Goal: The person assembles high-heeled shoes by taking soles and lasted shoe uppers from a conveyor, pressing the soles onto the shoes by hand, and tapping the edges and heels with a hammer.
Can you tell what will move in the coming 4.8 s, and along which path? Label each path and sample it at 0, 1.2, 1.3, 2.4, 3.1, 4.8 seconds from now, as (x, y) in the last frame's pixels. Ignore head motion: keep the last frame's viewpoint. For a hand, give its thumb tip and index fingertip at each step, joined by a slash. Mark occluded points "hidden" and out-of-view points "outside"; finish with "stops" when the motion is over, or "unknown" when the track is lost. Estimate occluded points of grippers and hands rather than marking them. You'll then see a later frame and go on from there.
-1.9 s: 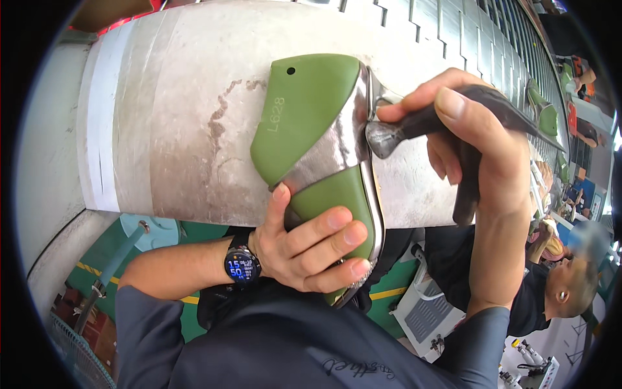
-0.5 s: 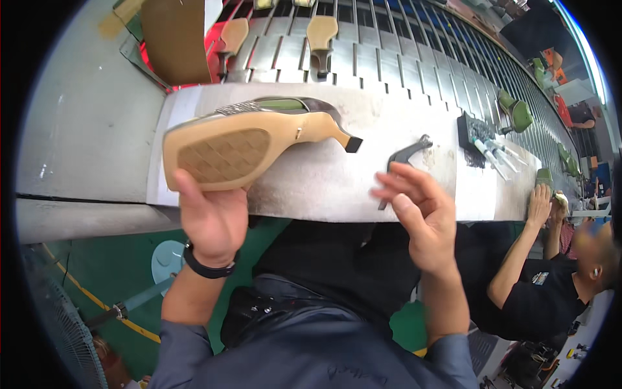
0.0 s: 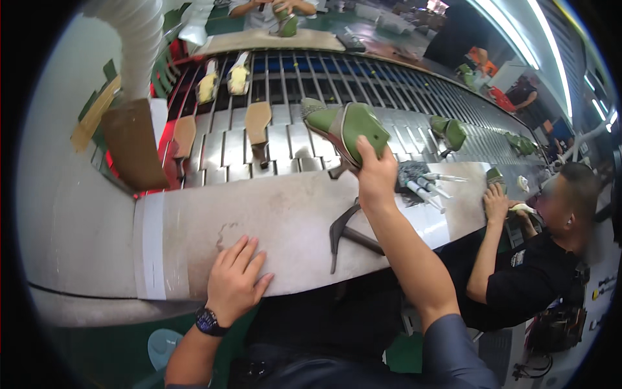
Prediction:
metallic high-heeled shoe on green last: (345, 131) (361, 119) stops
tan sole with heel: (258, 128) (323, 141) (320, 142) (310, 159) (314, 151) (294, 78)
green last with metallic upper: (238, 76) (238, 76) (239, 71) (236, 228) (239, 227) (222, 198)
left hand: (270, 275)/(265, 251) (269, 93)/(255, 86) (260, 86)/(231, 72) (228, 277)/(192, 253) (219, 274)/(188, 253) (220, 298)/(188, 285)
right hand: (363, 135)/(360, 130) (321, 150)/(315, 148) (320, 160)/(314, 155) (295, 178)/(303, 137) (296, 148)/(301, 132) (313, 66)/(317, 63)

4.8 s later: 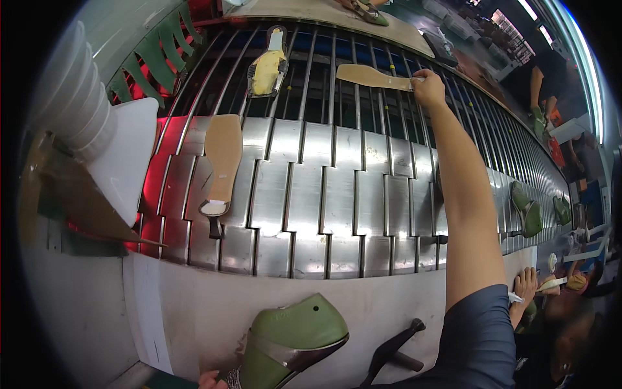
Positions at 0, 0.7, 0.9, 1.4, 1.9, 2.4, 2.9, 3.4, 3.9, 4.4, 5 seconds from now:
green last with metallic upper: (287, 345) (289, 318) (276, 343) (268, 335) (370, 109) (381, 85) (390, 16) stops
tan sole with heel: (222, 167) (222, 167) (222, 167) (222, 167) (222, 167) (226, 168) (230, 170) (402, 267) (391, 270) (355, 354) (354, 353)
green last with metallic upper: (267, 66) (267, 66) (267, 66) (267, 66) (267, 66) (267, 66) (267, 66) (266, 60) (247, 62) (242, 339) (197, 383)
left hand: outside outside outside (228, 366)/(206, 349) (355, 149)/(349, 129) (374, 93)/(360, 69) (245, 207)/(225, 185) (309, 98)/(270, 62) (242, 100)/(223, 61) (217, 378)/(188, 376) outside
right hand: (410, 76)/(414, 74) (416, 78)/(429, 80) (418, 84)/(432, 84) (342, 298)/(351, 278) (348, 309)/(356, 289) (349, 311)/(356, 296) (352, 303)/(354, 276) (358, 297)/(361, 265) (343, 310)/(350, 274) (305, 367)/(338, 349) (318, 366)/(331, 351)

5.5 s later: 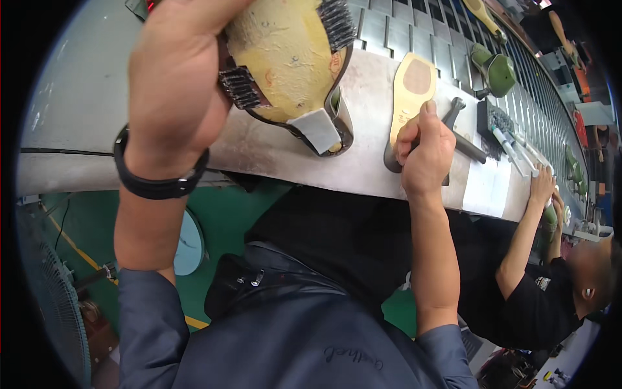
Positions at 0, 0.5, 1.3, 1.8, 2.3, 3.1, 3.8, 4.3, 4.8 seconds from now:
tan sole with heel: (410, 102) (417, 114) (431, 283) (374, 260) (363, 281) (403, 270) (457, 198) (453, 229) (254, 375)
green last with metallic upper: (294, 68) (316, 56) (356, 127) (379, 129) (362, 135) (390, 154) (401, 174) (398, 146) (283, 211)
left hand: outside outside (417, 56)/(427, 10) outside/(445, 64) (383, 329)/(439, 93) (427, 279)/(480, 113) (517, 44)/(515, 78) (443, 222)/(476, 84) (270, 263)/(261, 216)
right hand: (422, 98)/(404, 135) (404, 156)/(417, 148) (394, 253)/(380, 238) (372, 241)/(352, 208) (371, 251)/(341, 209) (413, 242)/(379, 208) (483, 175)/(442, 149) (471, 218)/(440, 171) (301, 274)/(320, 272)

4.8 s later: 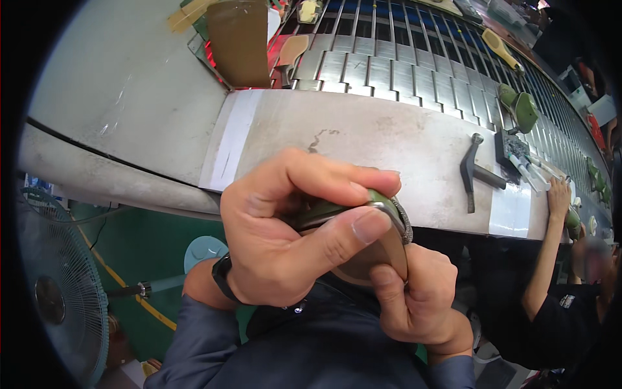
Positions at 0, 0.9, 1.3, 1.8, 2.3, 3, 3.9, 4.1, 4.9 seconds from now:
tan sole with heel: (369, 255) (311, 211) (313, 206) (422, 212) (402, 209) (412, 234) (408, 211) (416, 206) (419, 213)
green last with metallic upper: (355, 214) (343, 186) (345, 182) (440, 178) (378, 210) (390, 200) (387, 199) (389, 196) (392, 202)
left hand: (364, 218)/(357, 195) (295, 149)/(279, 133) (289, 141)/(274, 127) (436, 118)/(439, 74) (359, 102)/(396, 130) (390, 106)/(423, 150) (433, 139)/(429, 142) (443, 118)/(434, 133) (446, 125)/(429, 132)
right hand: (365, 265)/(379, 264) (339, 235)/(361, 235) (341, 222)/(362, 225) (432, 213)/(449, 154) (429, 259)/(443, 226) (445, 250)/(415, 244) (444, 164)/(413, 176) (424, 147)/(435, 171) (414, 164)/(421, 167)

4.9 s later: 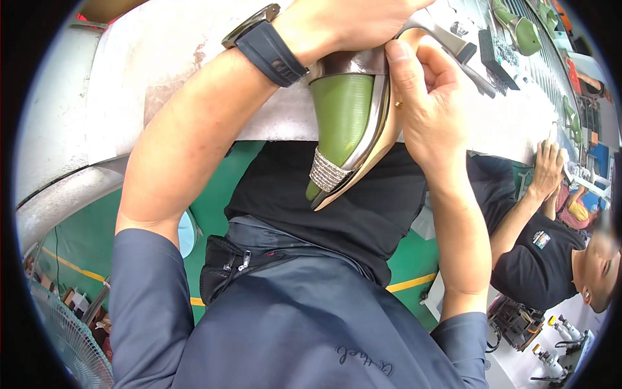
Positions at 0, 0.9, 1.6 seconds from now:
tan sole with heel: (389, 122) (392, 116) (310, 97)
green last with metallic upper: (345, 107) (346, 110) (312, 59)
left hand: outside/(403, 6) (425, 1)/(401, 5) (297, 137)/(264, 33)
right hand: (381, 47)/(387, 55) (378, 105)/(399, 61) (341, 103)/(345, 22)

